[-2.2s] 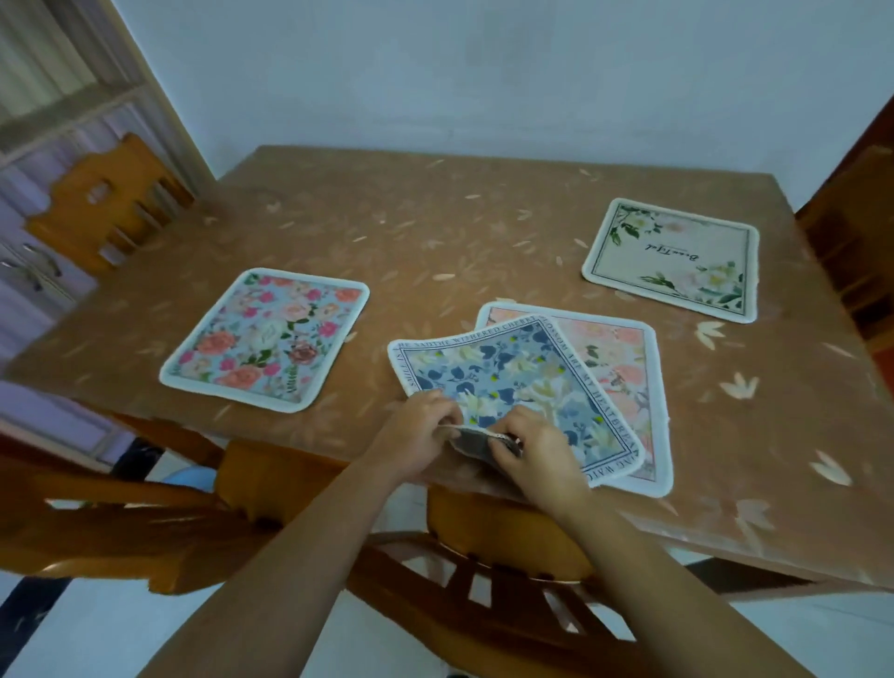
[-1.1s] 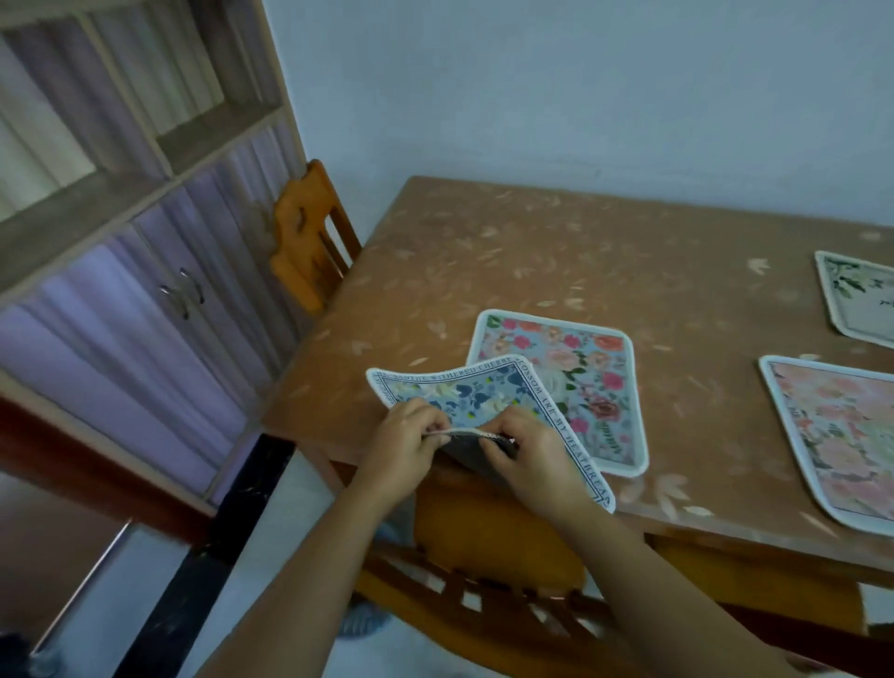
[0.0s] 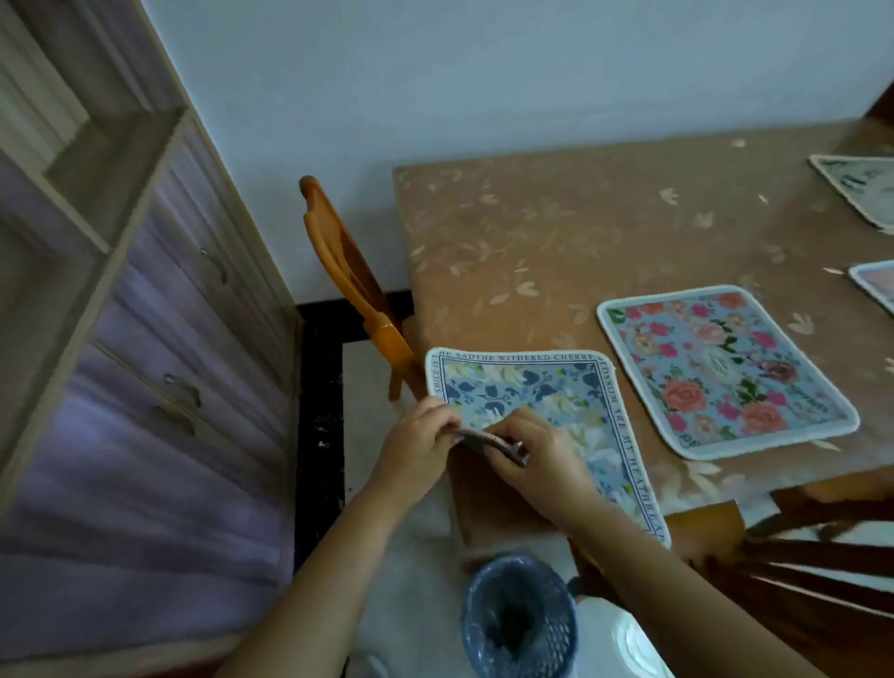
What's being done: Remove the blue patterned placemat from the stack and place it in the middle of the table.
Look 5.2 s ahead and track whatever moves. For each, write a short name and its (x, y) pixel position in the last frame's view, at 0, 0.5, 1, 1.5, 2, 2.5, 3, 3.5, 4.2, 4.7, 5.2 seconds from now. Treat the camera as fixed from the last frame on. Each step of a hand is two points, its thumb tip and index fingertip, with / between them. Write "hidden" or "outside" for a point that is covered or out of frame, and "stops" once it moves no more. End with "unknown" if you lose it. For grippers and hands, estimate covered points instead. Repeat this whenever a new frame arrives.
blue floral placemat with lettered border: (539, 417) (478, 413) (493, 327) (513, 293) (499, 267) (490, 246) (489, 248) (488, 248) (483, 234) stops
left hand: (455, 430)/(457, 429) (414, 385)/(418, 384) (440, 263)/(449, 265) (473, 229)/(477, 235) (467, 221)/(469, 224) (449, 208)/(452, 209) (443, 214)/(453, 215) (421, 247)/(426, 241) (411, 242)/(412, 234) stops
right hand: (487, 444)/(483, 438) (448, 467)/(444, 461) (452, 333)/(450, 330) (457, 271)/(461, 266) (442, 245)/(453, 244) (425, 246)/(447, 246) (422, 266)/(452, 263) (426, 286)/(449, 280) (436, 282)/(440, 277) (437, 285)/(442, 280) (436, 297)/(438, 285)

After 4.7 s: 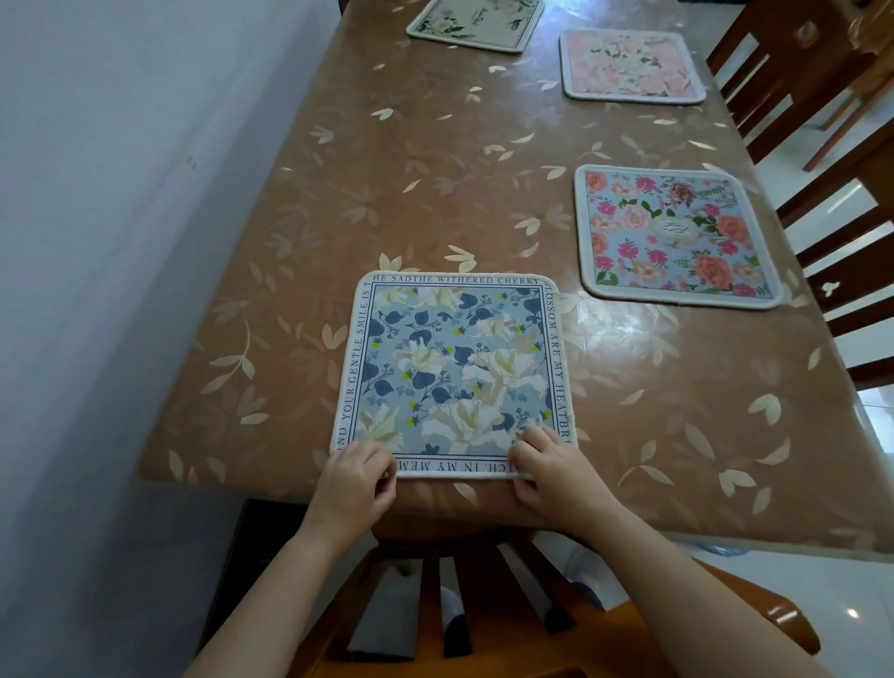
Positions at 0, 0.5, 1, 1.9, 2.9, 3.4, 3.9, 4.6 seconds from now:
blue floral placemat with lettered border: (457, 368) (457, 368) (455, 357) (451, 361) (453, 360) (450, 360) (449, 358) (447, 324)
left hand: (389, 488)/(391, 481) (386, 486)/(388, 480) (375, 464)/(376, 460) (364, 475)/(366, 466) (359, 469)/(360, 463) (358, 468)/(360, 466) (353, 467)/(356, 452) (489, 444)/(482, 398)
right hand: (525, 478)/(525, 467) (541, 486)/(538, 478) (525, 479)/(520, 473) (533, 486)/(525, 474) (535, 482)/(531, 472) (533, 475)/(530, 469) (528, 473)/(528, 467) (581, 427)/(586, 382)

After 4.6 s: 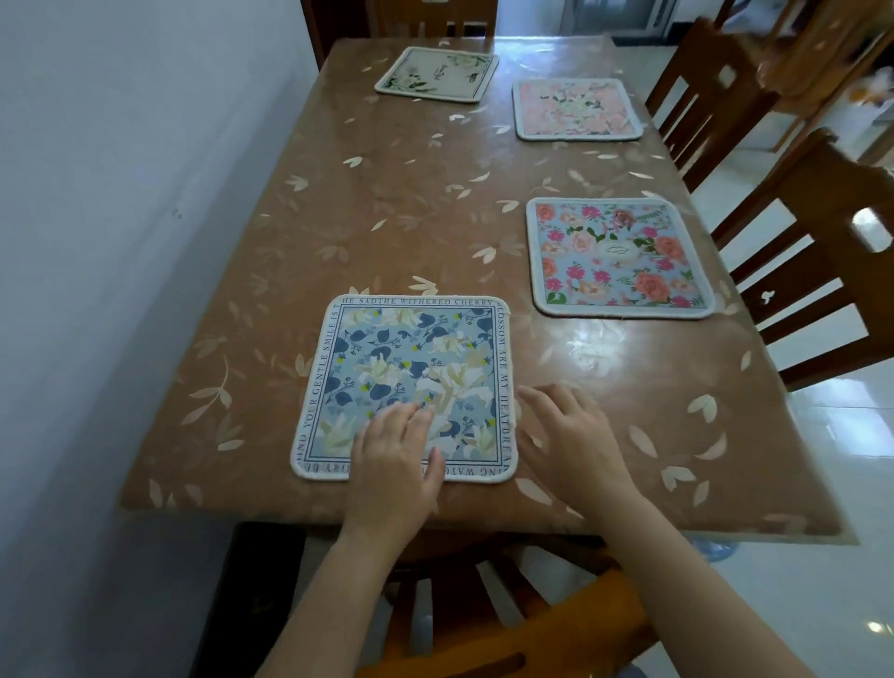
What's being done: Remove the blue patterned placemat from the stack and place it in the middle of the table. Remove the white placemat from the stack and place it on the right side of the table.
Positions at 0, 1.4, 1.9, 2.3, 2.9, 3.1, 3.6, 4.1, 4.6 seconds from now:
left hand: (436, 451)/(428, 410) outside outside outside outside outside outside outside outside
right hand: (517, 430)/(521, 390) outside outside outside outside outside outside outside outside

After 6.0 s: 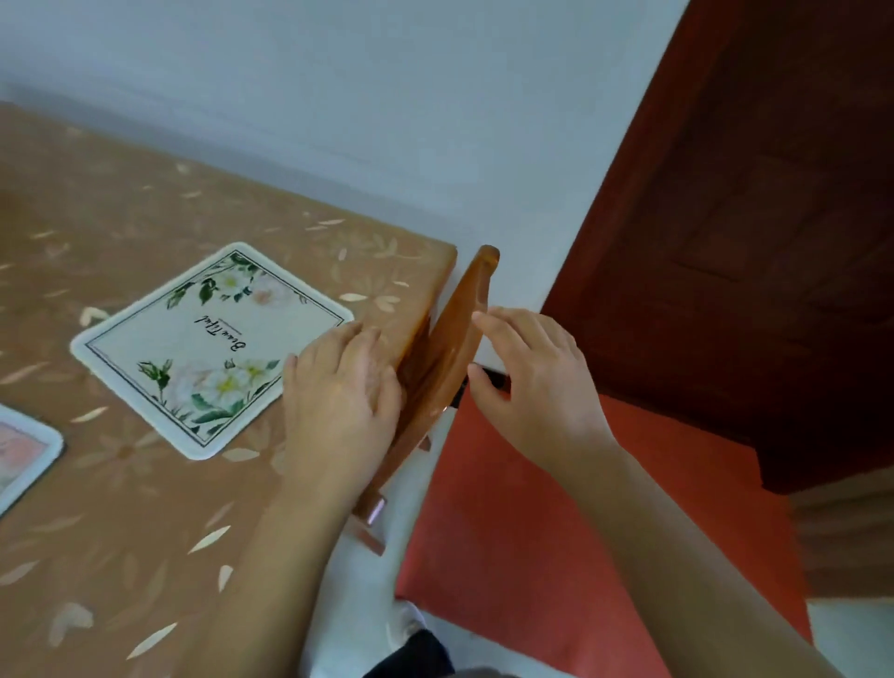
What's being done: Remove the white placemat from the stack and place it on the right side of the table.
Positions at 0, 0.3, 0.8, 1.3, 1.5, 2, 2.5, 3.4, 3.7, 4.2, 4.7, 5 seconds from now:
white floral placemat with 'Beautiful' text: (217, 340) (217, 340) (217, 340) (225, 338) (225, 340) (224, 342) (224, 342) (211, 365) (208, 364) (195, 366) (212, 363) (255, 327)
left hand: (386, 371)/(371, 334) (317, 354)/(298, 323) (273, 343)/(250, 331) (306, 366)/(293, 358) (319, 358)/(308, 352) (313, 359)/(310, 356) (311, 358)/(307, 364) (317, 385)/(299, 392) (333, 367)/(322, 375) (303, 400)/(304, 396) (304, 415)/(302, 406) (301, 409)/(301, 408)
right hand: (475, 366)/(482, 317) (388, 304)/(382, 269) (318, 287)/(296, 267) (336, 337)/(320, 332) (339, 333)/(330, 328) (338, 334)/(337, 334) (340, 334)/(335, 333) (329, 340)/(313, 339) (331, 340)/(320, 334) (314, 339)/(301, 335) (310, 332)/(306, 330) (337, 334)/(332, 331)

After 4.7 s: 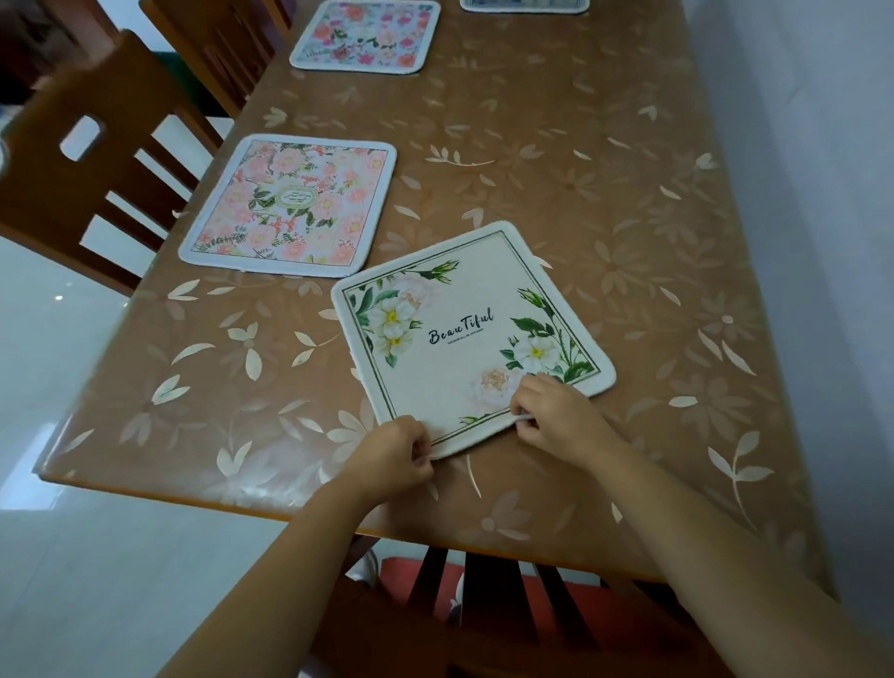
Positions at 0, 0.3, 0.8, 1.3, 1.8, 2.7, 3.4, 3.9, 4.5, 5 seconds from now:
white floral placemat with 'Beautiful' text: (464, 333) (523, 349) (521, 359) (518, 359) (501, 363) stops
left hand: (421, 460)/(425, 457) (427, 453)/(430, 451) (424, 461)/(425, 441) (427, 459)/(422, 444) (405, 460)/(406, 449) (407, 459)/(407, 453) (407, 460)/(408, 452) (409, 456)/(411, 449) (406, 461)/(406, 462) (412, 469)/(410, 460)
right hand: (527, 418)/(525, 414) (540, 454)/(541, 446) (557, 475)/(558, 463) (577, 479)/(577, 465) (568, 484)/(566, 474) (563, 483)/(563, 475) (575, 488)/(572, 477) (580, 487)/(575, 482) (577, 495)/(575, 489) (579, 496)/(575, 490)

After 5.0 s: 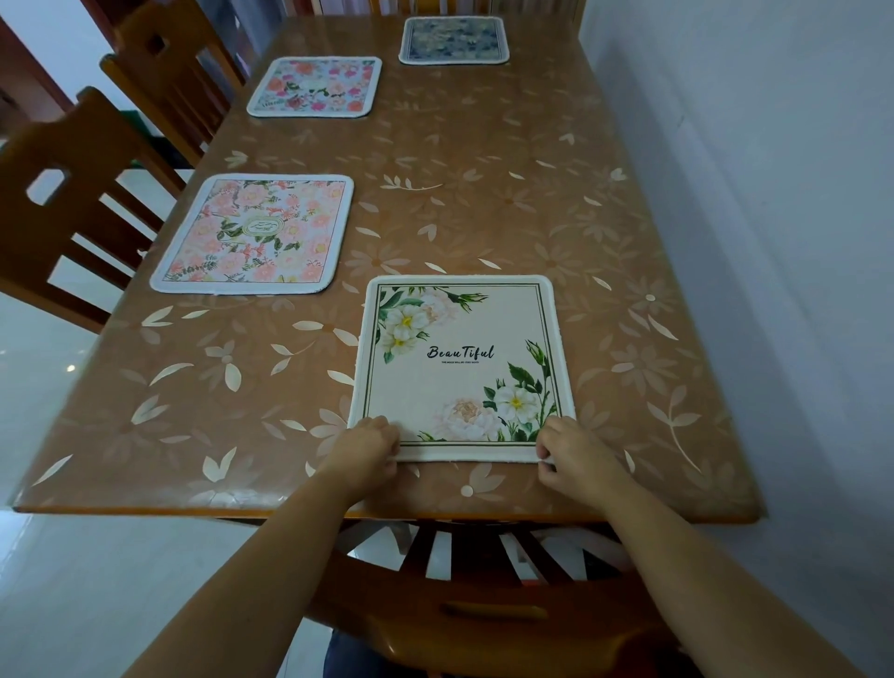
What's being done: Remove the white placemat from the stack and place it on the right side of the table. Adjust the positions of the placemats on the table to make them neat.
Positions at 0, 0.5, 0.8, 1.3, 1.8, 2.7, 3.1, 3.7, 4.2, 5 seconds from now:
left hand: (394, 453)/(391, 446) (395, 453)/(391, 448) (413, 459)/(399, 439) (415, 454)/(400, 435) (374, 404)/(364, 380) outside outside outside outside (94, 66)/(113, 51)
right hand: (544, 455)/(541, 451) (541, 458)/(541, 454) (530, 457)/(535, 445) (529, 458)/(534, 446) (453, 428)/(459, 399) outside outside outside outside (84, 90)/(108, 82)

